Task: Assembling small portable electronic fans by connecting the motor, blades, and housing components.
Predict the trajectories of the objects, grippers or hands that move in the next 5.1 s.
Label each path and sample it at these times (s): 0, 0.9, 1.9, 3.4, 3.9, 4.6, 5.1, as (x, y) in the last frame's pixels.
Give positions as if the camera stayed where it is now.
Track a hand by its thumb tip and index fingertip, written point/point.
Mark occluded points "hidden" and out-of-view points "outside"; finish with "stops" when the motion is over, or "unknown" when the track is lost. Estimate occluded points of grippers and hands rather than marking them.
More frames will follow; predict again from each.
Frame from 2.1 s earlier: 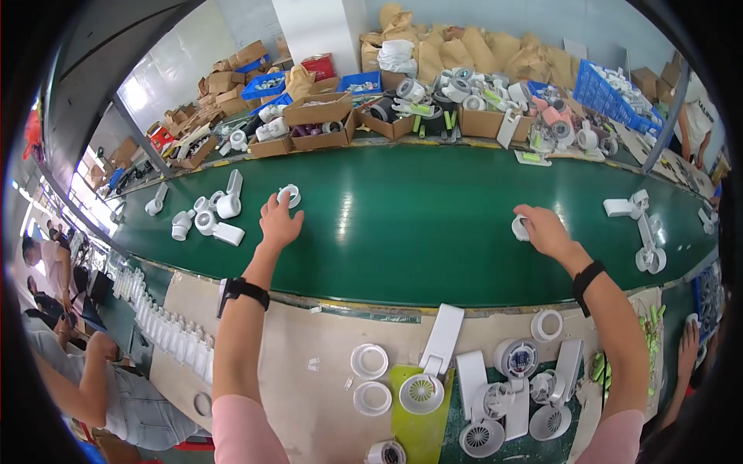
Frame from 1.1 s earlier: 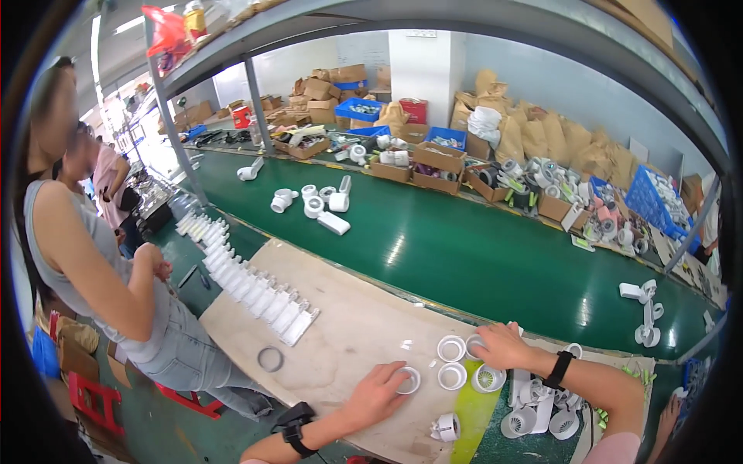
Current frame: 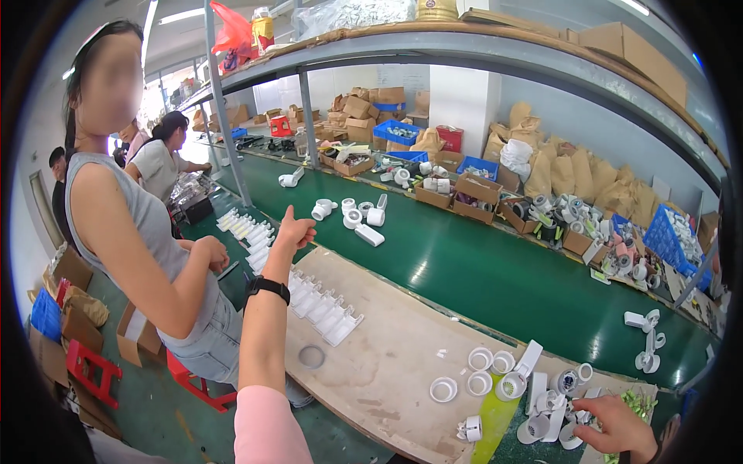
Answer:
white handheld fan body: (648, 354) (648, 354) (634, 351) (461, 373) (467, 373) stops
white handheld fan body: (642, 320) (642, 320) (642, 320) (642, 320) (642, 320) (642, 320) (622, 305)
left hand: (313, 224)/(288, 208) (412, 418)/(406, 437) (410, 413)/(393, 429) (438, 425)/(421, 393) (439, 423)/(424, 391) (442, 425)/(428, 390) (442, 424)/(428, 396)
right hand: (575, 433)/(577, 408) outside/(566, 460) (628, 364)/(630, 349) (451, 407)/(452, 381) (639, 328)/(649, 315) (638, 300)/(644, 298) (614, 313)/(620, 306)

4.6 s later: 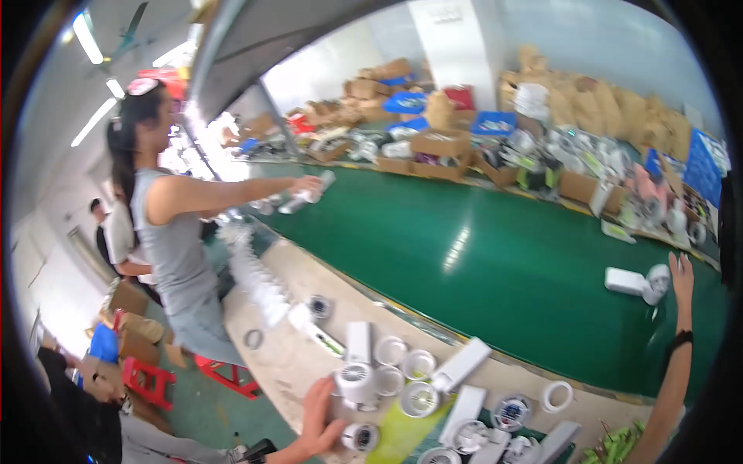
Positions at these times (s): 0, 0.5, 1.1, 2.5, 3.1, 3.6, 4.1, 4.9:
white handheld fan body: (642, 283) (625, 287) (286, 427) (285, 398) (286, 388) (283, 385) (287, 385) (308, 389)
left hand: (345, 424)/(331, 385) (339, 423)/(329, 391) (301, 416)/(340, 407) (295, 357)/(317, 357) (306, 351)/(315, 349) (302, 350)/(311, 348) (296, 348)/(307, 349) (321, 350)/(326, 347)
right hand: (673, 260)/(682, 255) (636, 285)/(645, 273) (304, 415)/(300, 388) (293, 393)/(304, 380) (290, 382)/(303, 368) (293, 367)/(311, 369) (293, 361)/(311, 370) (324, 360)/(325, 374)

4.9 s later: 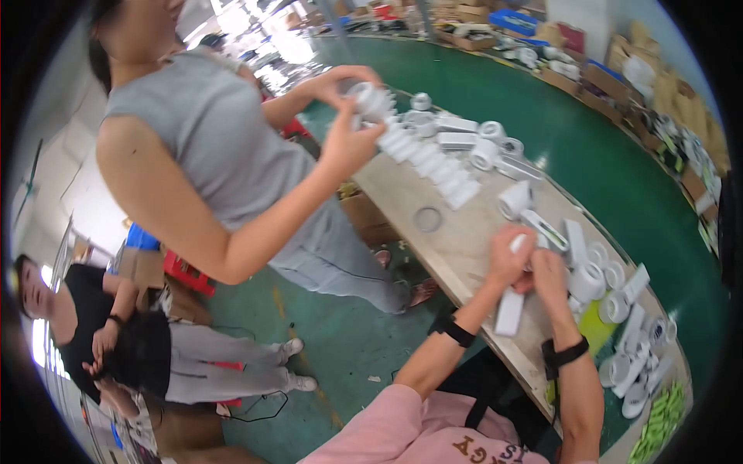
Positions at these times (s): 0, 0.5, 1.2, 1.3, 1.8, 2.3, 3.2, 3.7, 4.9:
white handheld fan body: (514, 282) (507, 281) (517, 266) (511, 264) (510, 277) stops
round white motor unit: (567, 334) (567, 334) (567, 334) (567, 334) (567, 334) (567, 334) (566, 330) (505, 408) (505, 440)
small white fan blade: hidden hidden (541, 276) (538, 284) (530, 313) stops
left hand: (528, 239)/(528, 237) (528, 256)/(529, 243) (513, 225)/(521, 228) (511, 222)/(519, 227) (490, 237)/(505, 240) (482, 289)/(475, 265) (521, 371)/(519, 323) (511, 400)/(520, 380) (505, 461)/(515, 435)
right hand: (534, 251)/(523, 266) (524, 255)/(514, 262) (526, 272)/(525, 289) (524, 283)/(532, 288) (558, 318)/(571, 290) (506, 452)/(516, 441) (557, 331)/(574, 333) (489, 423)/(511, 401) (536, 461)/(563, 446)

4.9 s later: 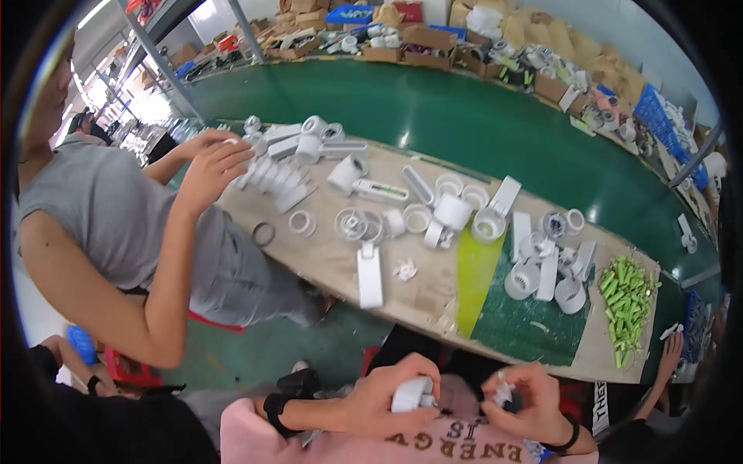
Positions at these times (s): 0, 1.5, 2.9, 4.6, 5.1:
white handheld fan body: (447, 212) (445, 198) (400, 357) (346, 344) (292, 280)
round white motor unit: (414, 396) (447, 280) stops
small white fan blade: (505, 394) hidden (454, 255) stops
small white fan blade: hidden hidden hidden (468, 277) (428, 221)
left hand: (436, 416)/(434, 389) (423, 255)/(426, 242) (396, 395)/(387, 348) (330, 374)/(356, 343) (263, 299)/(286, 286)
right hand: (482, 406)/(502, 382) (452, 228)/(454, 222) (399, 410)/(411, 362) (467, 283)/(472, 257) (458, 343)/(466, 318)

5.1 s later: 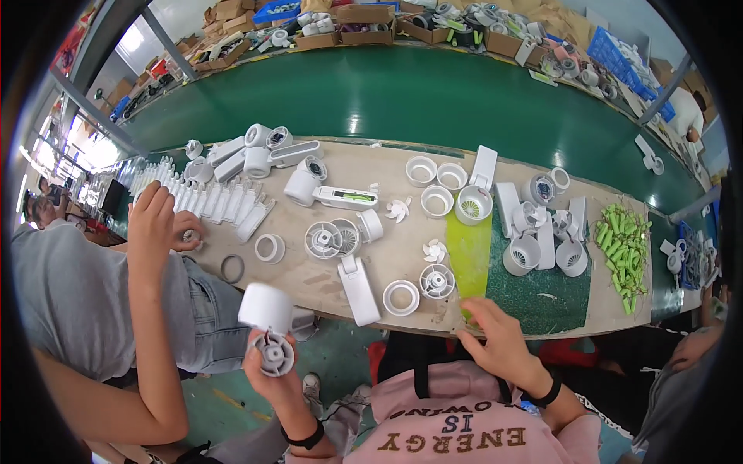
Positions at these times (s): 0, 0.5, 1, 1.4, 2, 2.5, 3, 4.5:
white handheld fan body: (268, 325) (273, 235) (307, 205) stops
left hand: (246, 352)/(264, 328) (237, 246)/(262, 242) (288, 217)/(297, 218) (293, 236)/(277, 226) (275, 158)/(250, 157) (274, 173)/(258, 164) (276, 190)/(259, 180) (485, 420)/(487, 409)
right hand: (465, 334)/(467, 306) (438, 300)/(445, 259) (443, 287)/(451, 248) (451, 304)/(461, 266) (454, 334)/(453, 289) (445, 318)/(438, 276) (449, 335)/(446, 294) (514, 430)/(532, 431)

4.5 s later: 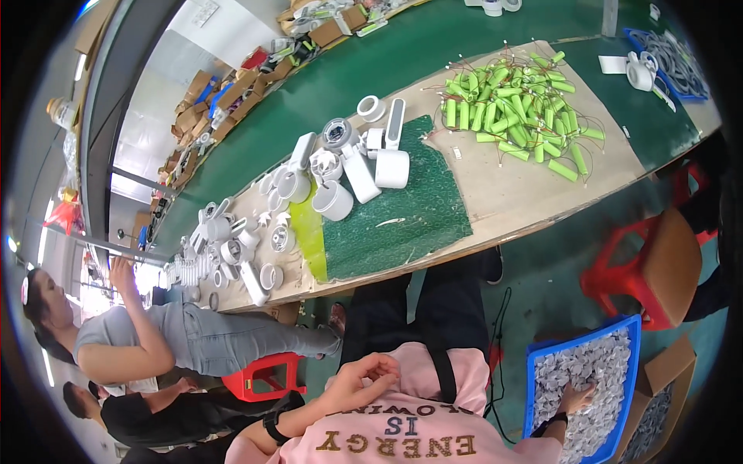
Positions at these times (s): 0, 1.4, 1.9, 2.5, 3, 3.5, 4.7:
white handheld fan body: (327, 180) (312, 164) (321, 178) (309, 193) (299, 237) (295, 354) (236, 341)
handful of white fan blades: hidden (602, 416) (540, 248) (442, 140) (406, 138) stops
left hand: (391, 380)/(395, 367) (321, 159)/(306, 148) (331, 170)/(309, 150) (313, 194)/(291, 172) (317, 241)/(304, 204) (295, 366)/(336, 349) (234, 345)/(242, 312)
right hand: (573, 384)/(596, 379) (595, 412)/(609, 406) (534, 248)/(545, 194) (447, 168)/(426, 113) (300, 238)/(272, 209) (298, 360)/(286, 332) (252, 246)/(258, 228)

